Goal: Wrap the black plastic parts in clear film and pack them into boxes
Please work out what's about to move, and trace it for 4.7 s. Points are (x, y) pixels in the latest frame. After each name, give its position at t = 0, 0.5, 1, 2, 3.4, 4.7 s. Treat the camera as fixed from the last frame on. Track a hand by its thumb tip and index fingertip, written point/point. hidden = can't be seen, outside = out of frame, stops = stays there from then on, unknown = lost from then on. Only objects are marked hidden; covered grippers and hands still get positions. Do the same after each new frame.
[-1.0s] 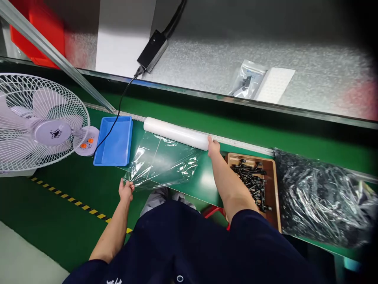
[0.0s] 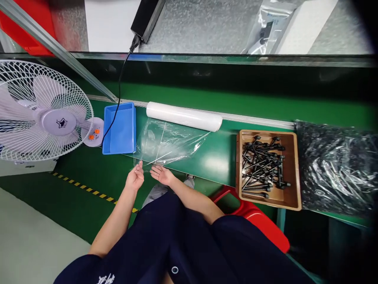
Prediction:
left hand: (139, 166)/(141, 160) (138, 165)/(141, 161) (137, 166)/(141, 161) (141, 165)/(141, 162) (142, 166)/(144, 166) (223, 149)/(224, 149)
right hand: (160, 167)/(157, 167) (173, 164)/(173, 162) (168, 163)/(168, 162) (190, 182)/(190, 184) (197, 172)/(194, 176) (274, 183)/(279, 189)

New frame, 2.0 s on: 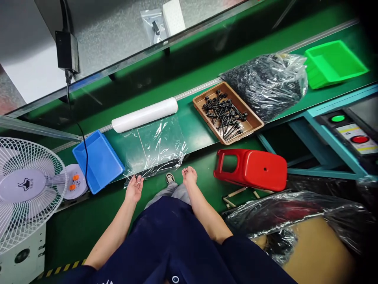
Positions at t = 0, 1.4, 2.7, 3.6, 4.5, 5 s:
large bunch of black plastic parts: (223, 116) (223, 116) (223, 116) (224, 109) (230, 110) (225, 107)
left hand: (137, 179)/(136, 177) (139, 181)/(141, 179) (189, 120)/(190, 120) (224, 109)/(220, 112) unknown
right hand: (187, 165)/(189, 167) (186, 152)/(186, 157) (237, 122)/(242, 123) (225, 113)/(230, 112) (229, 108)/(229, 109) (221, 110)/(221, 108)

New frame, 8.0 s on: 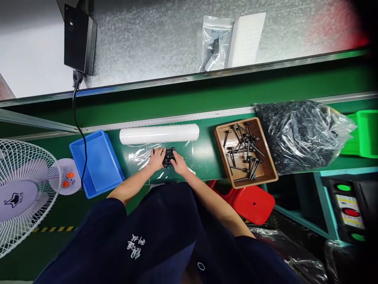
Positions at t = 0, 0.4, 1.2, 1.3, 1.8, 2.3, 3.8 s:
large bunch of black plastic parts: (168, 157) (167, 156) (175, 154) (177, 154) (170, 153) (170, 155) hidden
few black plastic parts: hidden hidden (253, 158) (258, 159) (184, 165) (168, 162) hidden
left hand: (163, 165)/(165, 149) (161, 162)/(165, 150) (164, 160)/(166, 149) (164, 160)/(167, 149) (165, 159)/(164, 147) (162, 165)/(164, 148) (246, 139)/(237, 138)
right hand: (171, 160)/(172, 151) (205, 158)/(207, 152) (253, 162)/(257, 162) (257, 164)/(260, 164) (178, 165)/(180, 167) (165, 169)/(166, 165) (253, 161)/(254, 159)

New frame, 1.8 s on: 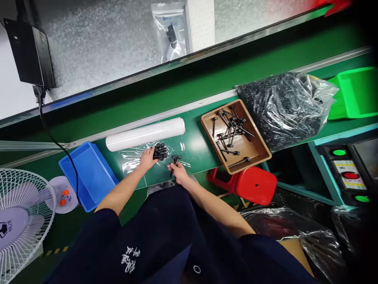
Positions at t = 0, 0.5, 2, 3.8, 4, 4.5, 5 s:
few black plastic parts: (176, 161) (160, 161) hidden hidden hidden hidden hidden
handful of black plastic parts: hidden hidden (243, 145) (246, 135) (256, 139) (258, 155) (250, 145)
handful of black plastic parts: hidden hidden (227, 121) hidden (256, 117) (258, 132) (249, 124)
left hand: (157, 159)/(154, 147) (155, 166)/(154, 148) (233, 124)/(224, 124) unknown
right hand: (170, 163)/(173, 164) (158, 169)/(159, 165) (242, 145)/(243, 142) (234, 139)/(238, 140) (241, 144)/(247, 147) (258, 146)/(265, 154) (254, 135)/(254, 140)

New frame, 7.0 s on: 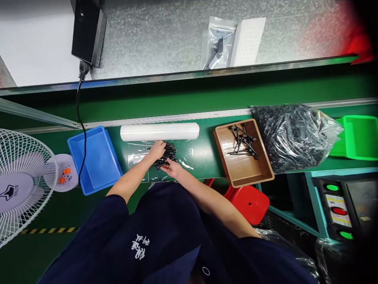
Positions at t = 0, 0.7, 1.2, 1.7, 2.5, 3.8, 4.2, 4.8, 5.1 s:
large bunch of black plastic parts: (167, 155) (165, 151) (168, 144) stops
small bunch of black plastic parts: (243, 141) (243, 141) (244, 134) (241, 140) (247, 144) (245, 141) (246, 141) (268, 154) (269, 159)
left hand: (164, 149)/(166, 145) (163, 156)/(164, 140) (196, 154)/(195, 144) (228, 143)/(227, 141) (242, 133)/(241, 134) unknown
right hand: (167, 159)/(166, 160) (190, 161)/(189, 159) (241, 134)/(251, 127) (243, 135)/(243, 134) (255, 147)/(254, 144) (245, 140)/(250, 144) (246, 145)/(252, 144) (264, 152)/(269, 155) (262, 157)/(265, 157)

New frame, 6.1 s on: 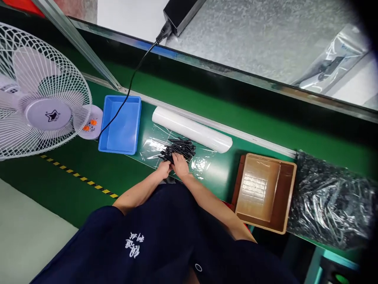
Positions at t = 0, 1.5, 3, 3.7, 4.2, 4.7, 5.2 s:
sheet of clear film: (177, 155) (176, 151) (182, 134) (179, 144) (183, 146) stops
large bunch of black plastic parts: (179, 150) (179, 149) (185, 136) (182, 145) (187, 148) (186, 152) (180, 150)
left hand: (172, 163)/(171, 161) (164, 166)/(167, 155) (182, 139)/(188, 130) (174, 148)/(180, 143) (177, 153)/(180, 148) (180, 156)/(182, 151) (181, 155)/(182, 153)
right hand: (173, 163)/(172, 153) (197, 158)/(196, 160) (190, 131)/(196, 123) (206, 146)/(203, 126) (221, 130)/(224, 128) (206, 128)/(210, 120) (181, 161)/(183, 142)

